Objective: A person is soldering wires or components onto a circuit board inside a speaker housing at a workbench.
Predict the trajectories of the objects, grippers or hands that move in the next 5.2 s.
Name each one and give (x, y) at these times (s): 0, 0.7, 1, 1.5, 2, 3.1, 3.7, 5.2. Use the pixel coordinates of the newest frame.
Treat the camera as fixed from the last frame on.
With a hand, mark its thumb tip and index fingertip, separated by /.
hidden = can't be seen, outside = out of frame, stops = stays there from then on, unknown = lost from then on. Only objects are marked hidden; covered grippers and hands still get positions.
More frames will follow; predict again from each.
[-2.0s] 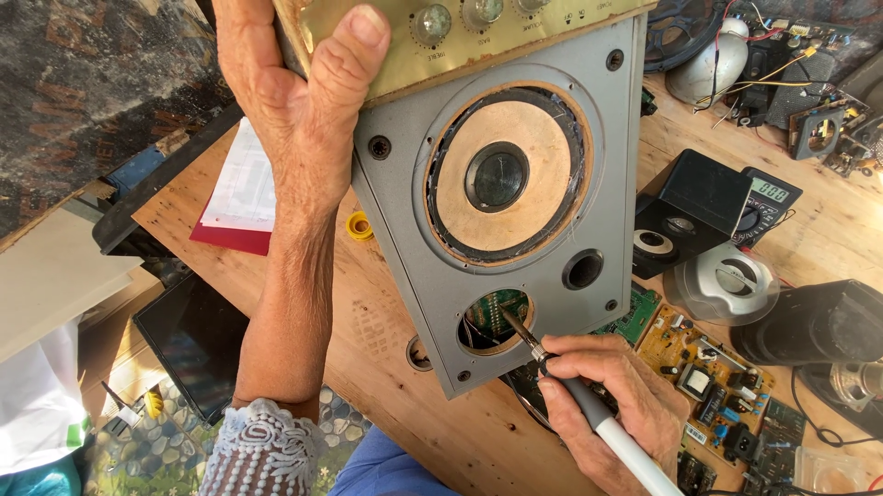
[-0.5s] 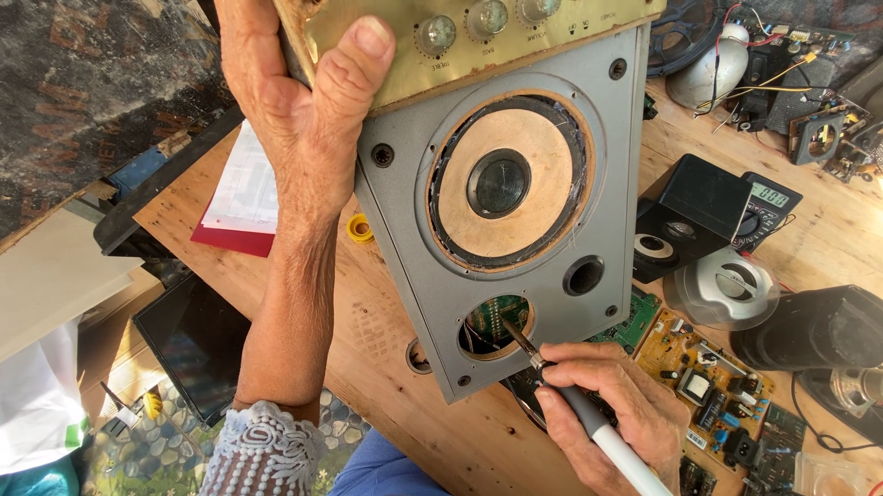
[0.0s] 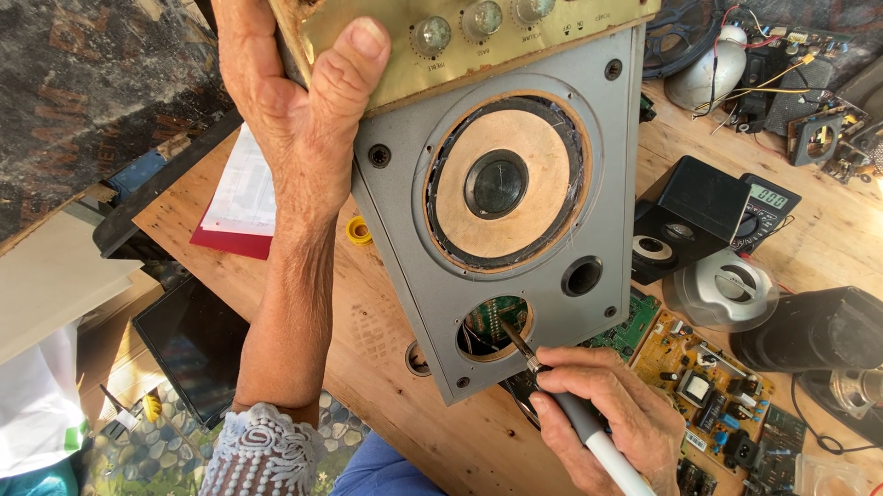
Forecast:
white soldering iron with gray grip: (592, 434) (567, 439) (552, 444) (545, 439) (539, 436) (596, 429) (611, 432) (600, 414)
right hand: (535, 391)/(540, 378) (511, 405)/(514, 391) (498, 412)/(501, 395) (492, 408)/(493, 398) (490, 406)/(488, 394) (533, 391)/(541, 374) (540, 397)/(556, 369) (537, 384)/(546, 352)

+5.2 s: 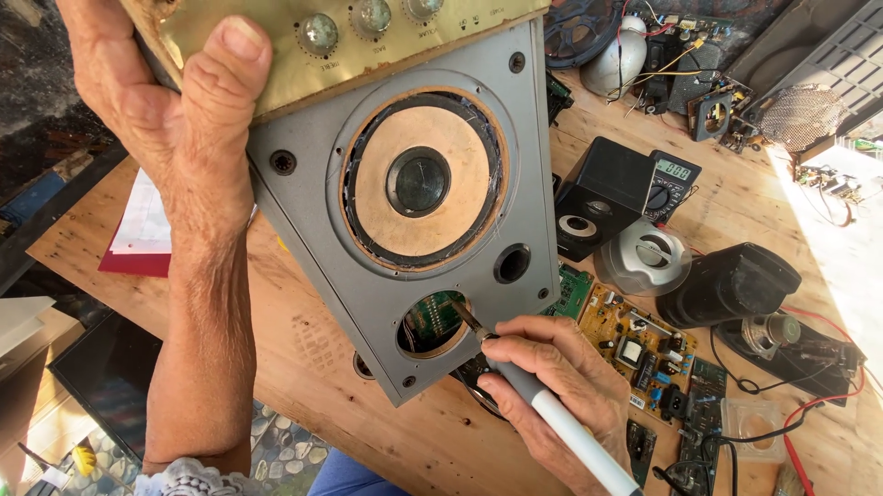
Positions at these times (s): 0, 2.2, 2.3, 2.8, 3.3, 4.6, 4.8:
white soldering iron with gray grip: (541, 397) (550, 424) (543, 416) (547, 415) (535, 412) stops
right hand: (482, 377)/(487, 344) (487, 394)/(499, 360) (480, 398)/(492, 362) (483, 395)/(495, 362) (473, 394)/(483, 362) (482, 391)/(483, 349) (485, 389)/(489, 348)

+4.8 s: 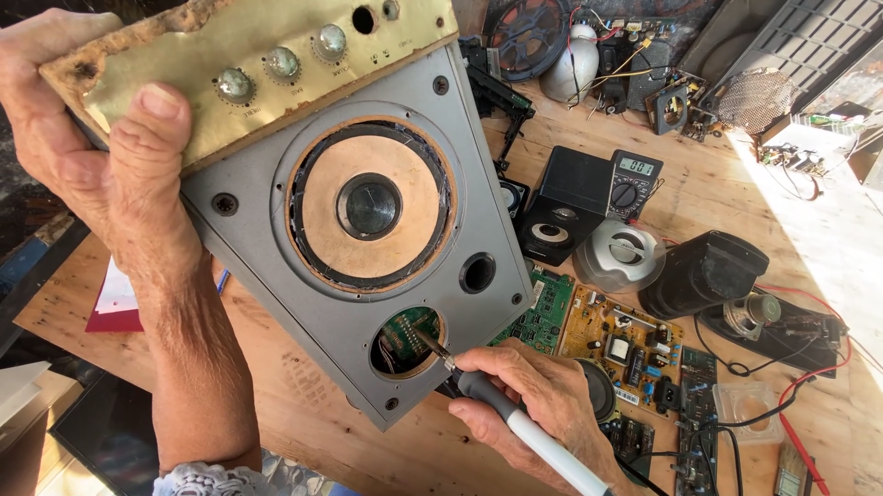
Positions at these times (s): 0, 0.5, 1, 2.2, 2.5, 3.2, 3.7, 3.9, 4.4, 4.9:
left hand: (170, 89)/(102, 31) (171, 94)/(111, 38) (168, 91)/(110, 37) (166, 98)/(110, 34) (166, 102)/(110, 42) (165, 99)/(103, 43) (167, 97)/(106, 53) (170, 98)/(108, 55) (171, 99)/(110, 55) (163, 99)/(108, 47)

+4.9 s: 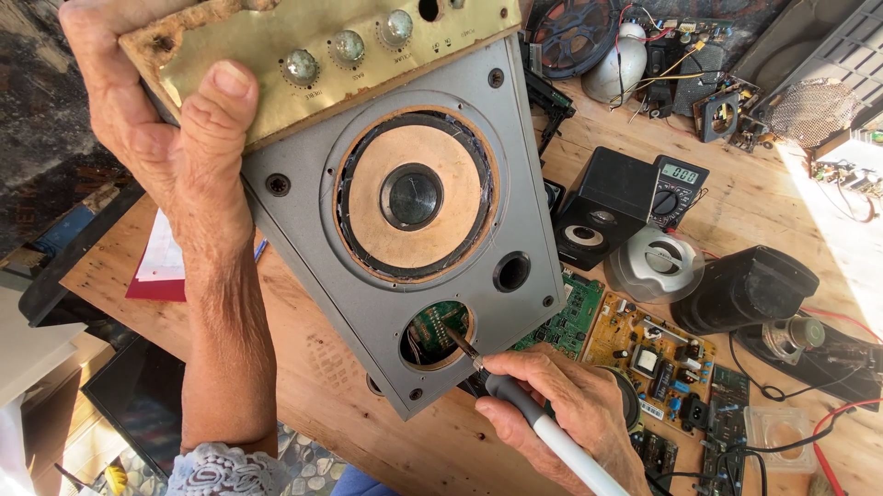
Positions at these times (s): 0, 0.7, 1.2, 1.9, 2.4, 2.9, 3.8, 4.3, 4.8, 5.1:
white soldering iron with gray grip: (541, 422) (548, 422) (545, 419) (547, 419) (548, 416) (548, 417) (554, 414) (553, 419) (554, 416) (559, 408)
left hand: (232, 68)/(181, 14) (233, 73)/(179, 14) (232, 69)/(177, 17) (230, 69)/(172, 14) (229, 69)/(172, 14) (234, 66)/(164, 1) (232, 69)/(177, 9) (233, 70)/(170, 3) (235, 70)/outside (243, 66)/outside
right hand: (481, 397)/(488, 362) (488, 399)/(491, 367) (486, 396)/(489, 363) (488, 397)/(490, 363) (490, 391)/(491, 361) (490, 393)/(491, 365) (495, 391)/(496, 362) (494, 395)/(495, 366) (495, 391)/(494, 363) (502, 385)/(499, 362)

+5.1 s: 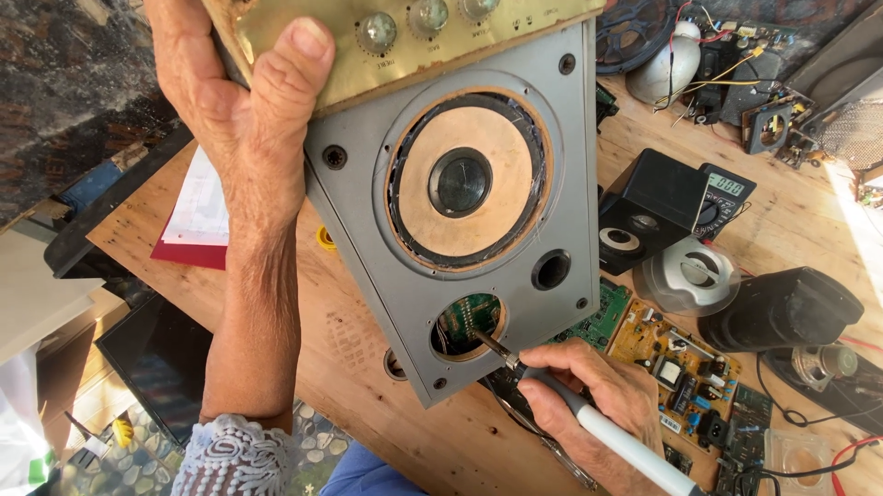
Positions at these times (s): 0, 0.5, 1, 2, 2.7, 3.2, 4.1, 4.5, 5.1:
white soldering iron with gray grip: (585, 412) (604, 429) (591, 415) (583, 421) stops

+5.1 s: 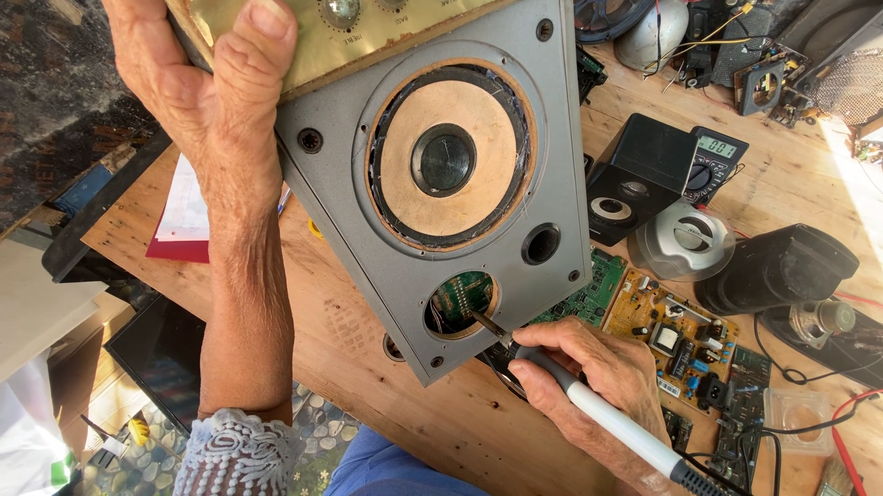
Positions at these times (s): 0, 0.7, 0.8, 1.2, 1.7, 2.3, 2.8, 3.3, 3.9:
white soldering iron with gray grip: (578, 391) (568, 391) (569, 392) (574, 389) (570, 383) (578, 381) (578, 376) (605, 361) (576, 325)
left hand: (269, 2)/outside (276, 5)/outside (276, 6)/outside (279, 10)/outside (288, 23)/outside outside stops
right hand: (513, 366)/(517, 343) (508, 368)/(511, 345) (509, 368)/(512, 347) (514, 360)/(516, 345) (510, 344)/(513, 343) (513, 345)/(507, 340) (507, 341)/(500, 341) (538, 338)/(524, 325) (517, 316)/(501, 316)

